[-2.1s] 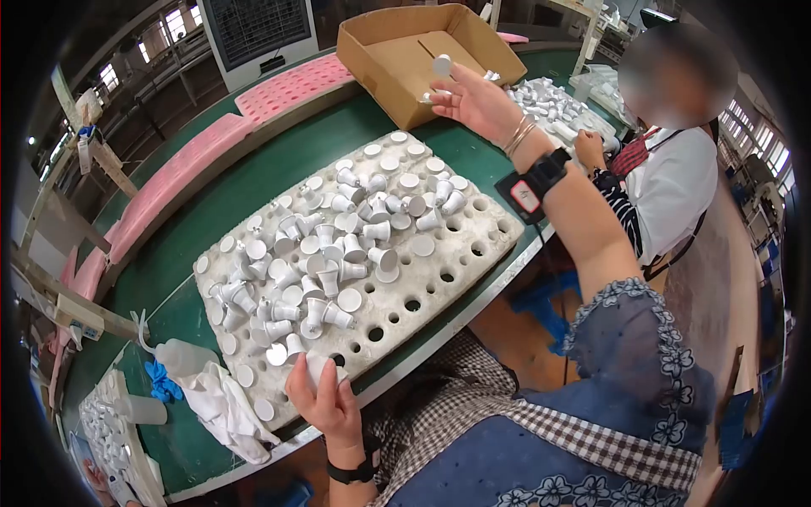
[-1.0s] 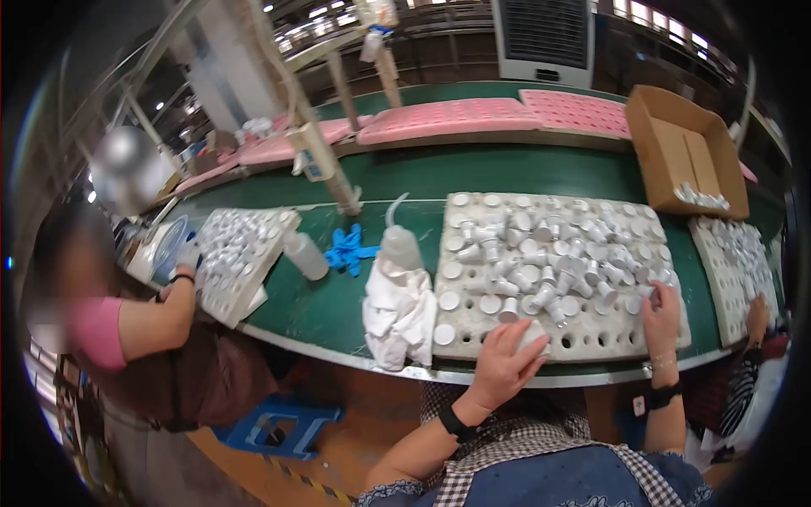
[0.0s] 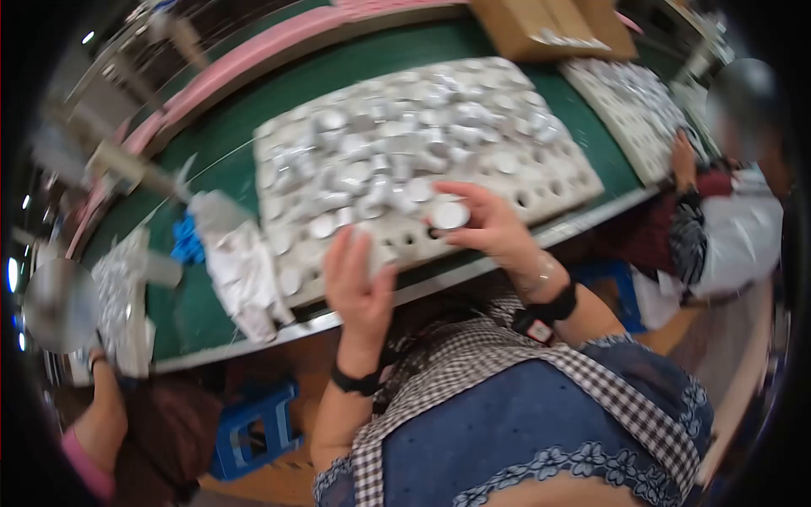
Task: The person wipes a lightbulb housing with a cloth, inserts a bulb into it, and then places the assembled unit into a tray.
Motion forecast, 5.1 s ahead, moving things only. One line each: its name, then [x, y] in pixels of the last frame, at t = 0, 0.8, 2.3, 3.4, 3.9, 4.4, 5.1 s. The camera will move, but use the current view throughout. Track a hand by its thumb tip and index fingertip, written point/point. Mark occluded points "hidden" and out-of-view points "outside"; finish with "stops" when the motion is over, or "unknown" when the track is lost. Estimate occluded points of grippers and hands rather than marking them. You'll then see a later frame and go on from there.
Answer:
white sponge pad: [373, 255] [434, 240] [424, 230] [423, 231] [416, 238] [418, 216] [405, 210]
white lightbulb housing: [447, 213] [436, 231] [446, 230] [481, 217] [470, 235] [466, 242] [465, 244]
left hand: [392, 263]/[366, 234] [442, 249]/[441, 227] [433, 248]/[427, 223] [439, 252]/[427, 219] [428, 251]/[424, 220] [428, 235]/[429, 213] [419, 235]/[416, 214]
right hand: [446, 241]/[433, 186] [440, 241]/[430, 217] [450, 246]/[442, 215] [488, 229]/[479, 207] [483, 256]/[472, 226] [474, 256]/[459, 229] [469, 255]/[459, 218]

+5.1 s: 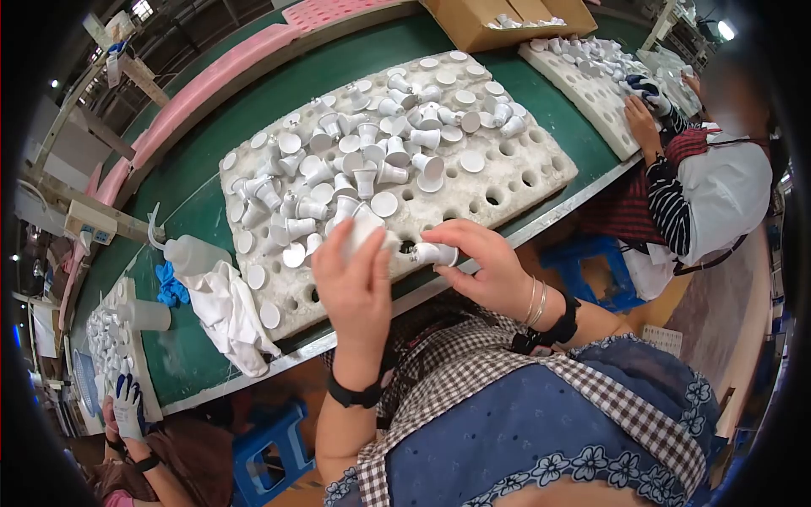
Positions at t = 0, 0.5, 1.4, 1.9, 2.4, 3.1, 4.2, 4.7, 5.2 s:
white sponge pad: [367, 231] [378, 232] [407, 241] [392, 237] [373, 256] [377, 258] [385, 254] [356, 246] [333, 263]
white lightbulb housing: [436, 253] [431, 247] [434, 252] [435, 247] [529, 0] hidden hidden hidden hidden
white lightbulb housing: [512, 128] [512, 128] [512, 128] [512, 128] [512, 128] [515, 123] [402, 247] [387, 258] [389, 254]
left hand: [385, 254]/[380, 233] [403, 260]/[396, 237] [417, 261]/[406, 233] [411, 262]/[411, 240] [394, 273]/[385, 254] [394, 271]/[387, 253] [395, 273]/[392, 251] [375, 263]/[370, 241] [364, 280]/[355, 257]
right hand: [441, 266]/[423, 231] [442, 231]/[409, 245] [443, 224]/[407, 231] [444, 226]/[418, 241] [538, 9]/[523, 12] [503, 130]/[517, 117] [395, 268]/[380, 240] stops

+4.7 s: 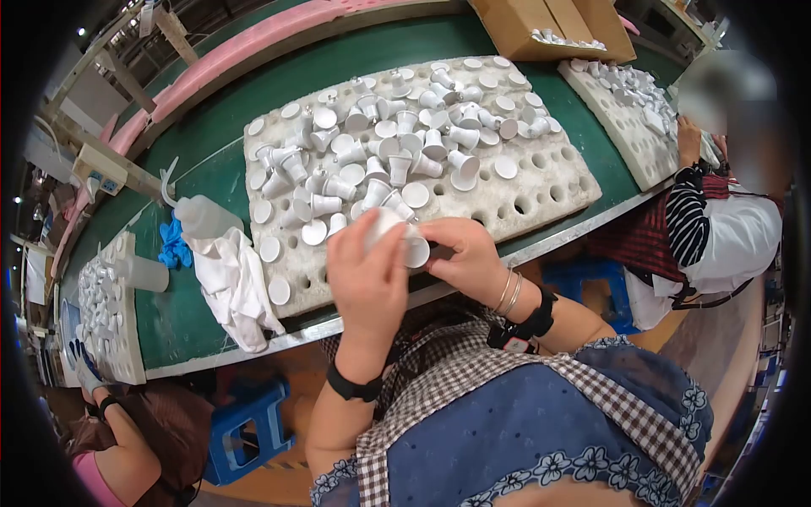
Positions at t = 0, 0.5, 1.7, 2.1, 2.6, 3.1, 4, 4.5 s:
white sponge pad: [387, 232] [362, 246] [410, 253] [400, 239] [393, 249] [392, 258] [394, 230] [401, 231]
white lightbulb housing: [413, 250] [416, 245] [446, 244] [456, 243] [468, 239] [435, 257] [429, 243] [432, 238]
left hand: [403, 253]/[403, 230] [390, 268]/[386, 244] [425, 274]/[415, 245] [417, 259]/[415, 234] [398, 257]/[384, 222] [357, 276]/[345, 248] [207, 236]/[173, 222] [220, 224]/[196, 208]
right hand: [423, 261]/[411, 236] [422, 261]/[410, 232] [447, 264]/[431, 220] [453, 260]/[445, 209] [453, 255]/[436, 222] [415, 270]/[409, 258] [414, 240]/[404, 231] [418, 251]/[408, 229]

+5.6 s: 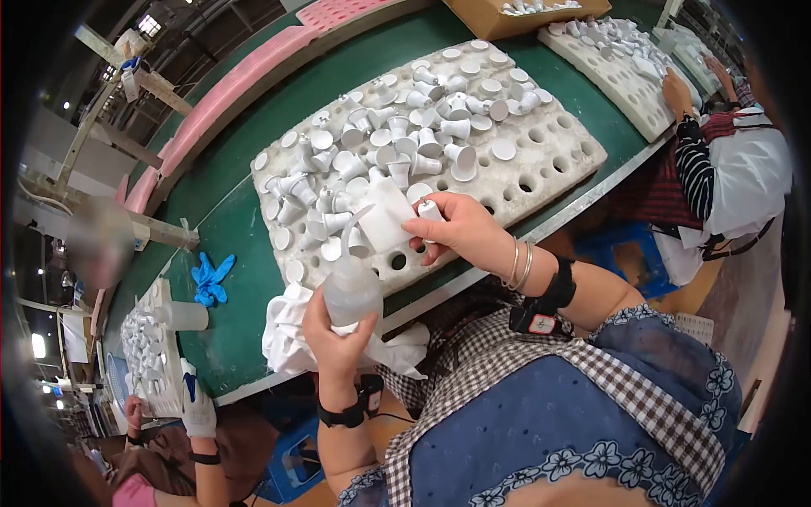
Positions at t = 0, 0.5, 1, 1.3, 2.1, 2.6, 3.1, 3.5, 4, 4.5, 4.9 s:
white sponge pad: [387, 214] [386, 213] [383, 220] [386, 219] [356, 260] [380, 240] [424, 240] [424, 254] [415, 235] [411, 224] [443, 232]
translucent squeeze bottle: [352, 292] [291, 291] [226, 262] [230, 255] stops
white cloth rag: [304, 333] [356, 346] [292, 321] stops
white lightbulb housing: [430, 214] [431, 214] [429, 222] [431, 220] [453, 249] [452, 246] [465, 254] [455, 259] [450, 237] [454, 228] [469, 235]
left hand: [370, 313]/[340, 282] [311, 310]/[278, 279] [237, 261]/[219, 254] [233, 269]/[204, 261] [361, 263]/[336, 241] [405, 256]/[393, 230] [444, 255]/[440, 229] [449, 260]/[430, 229] [435, 235]/[419, 216] [421, 242]/[403, 210] [441, 247]/[443, 221]
right hand: [408, 226]/[410, 226] [408, 225]/[411, 229] [407, 232]/[406, 226] [409, 230]/[409, 224] [451, 276]/[442, 235] [459, 250]/[437, 235] [463, 236]/[437, 253] [456, 229]/[434, 260] [454, 258]/[446, 217] [465, 227]/[450, 224] [472, 213]/[455, 233]

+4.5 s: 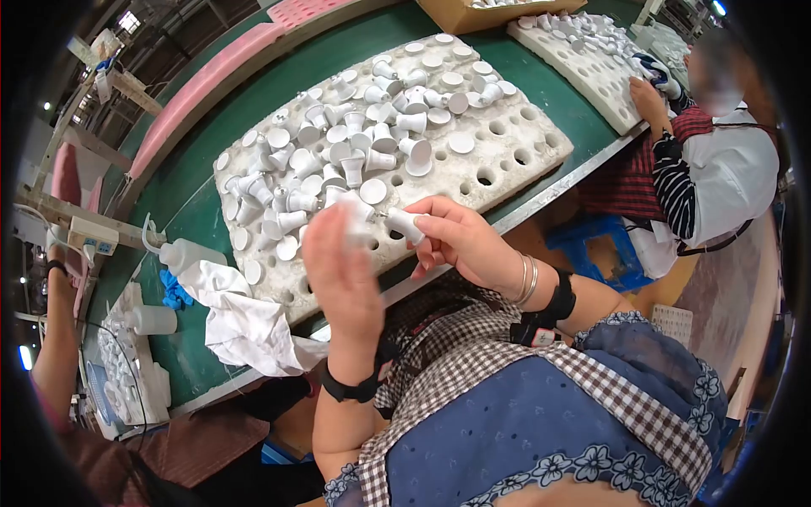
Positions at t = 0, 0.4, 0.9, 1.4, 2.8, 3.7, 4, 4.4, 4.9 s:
white sponge pad: [355, 219] [392, 228] [317, 245] [328, 252] [341, 244] [396, 238] [378, 238] [378, 231] [349, 229]
white lightbulb housing: [405, 224] [421, 231] [501, 12] hidden hidden hidden hidden hidden hidden
white lightbulb housing: [490, 94] [490, 94] [490, 94] [478, 87] [406, 242] [423, 238] [407, 235] [413, 228] [439, 183]
left hand: [365, 238]/[347, 206] [390, 244]/[390, 216] [337, 263]/[322, 242] [347, 268]/[330, 247] [373, 265]/[358, 237] [406, 256]/[406, 230] [388, 255]/[383, 228] [393, 252]/[389, 224] [369, 254]/[355, 230]
right hand: [417, 222]/[403, 221] [423, 207]/[406, 229] [513, 8]/[500, 23] [469, 104]/[471, 94] [407, 263]/[389, 236] [404, 252]/[394, 234] [403, 249]/[396, 231] [419, 238]/[404, 212] [428, 199]/[415, 179]

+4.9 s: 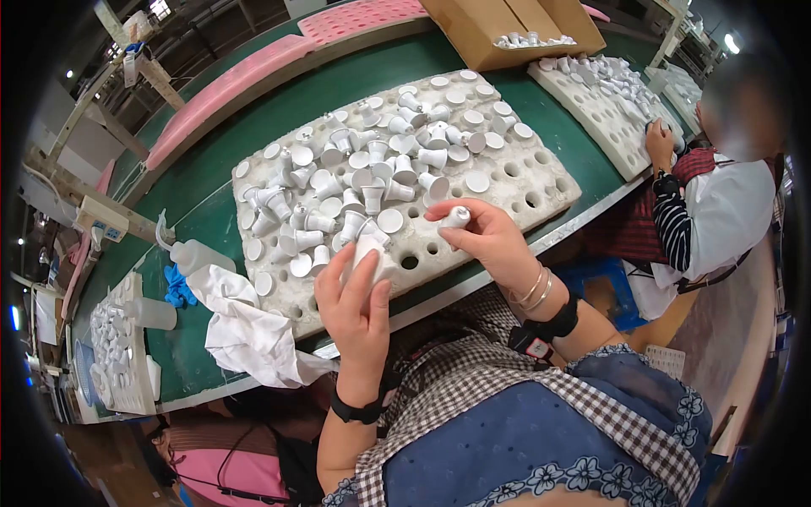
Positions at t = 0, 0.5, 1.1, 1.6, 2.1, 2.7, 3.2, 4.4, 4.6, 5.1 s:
white sponge pad: [369, 255] [397, 254] [390, 262] [361, 253] [407, 265] [229, 318] hidden [196, 349] [222, 329] [235, 313]
white cloth rag: [251, 333] [251, 333] [251, 333] [251, 333] [251, 333] [264, 325] [285, 328] [249, 317] stops
white lightbulb housing: [455, 219] [432, 265] [433, 273] [444, 263] [443, 268] [426, 285] hidden hidden hidden hidden
white lightbulb housing: [502, 124] [502, 124] [502, 124] [502, 124] [502, 124] [502, 124] [502, 124] [478, 143] [483, 184] [469, 190]
left hand: [385, 280]/[374, 256] [409, 273]/[408, 249] [403, 283]/[398, 257] [386, 273]/[376, 249] [412, 283]/[412, 260] [239, 316]/[208, 307] [317, 342]/[292, 319] [205, 338]/[173, 329] [230, 331]/[198, 312] [238, 333]/[222, 306]
right hand: [444, 234]/[433, 214] [430, 283]/[417, 256] [445, 244]/[414, 266] [450, 244]/[432, 254] [447, 241]/[427, 258] [422, 306]/[394, 265] [335, 335]/[307, 297] [478, 121]/[469, 119] [476, 184]/[478, 165] [465, 207]/[460, 176]

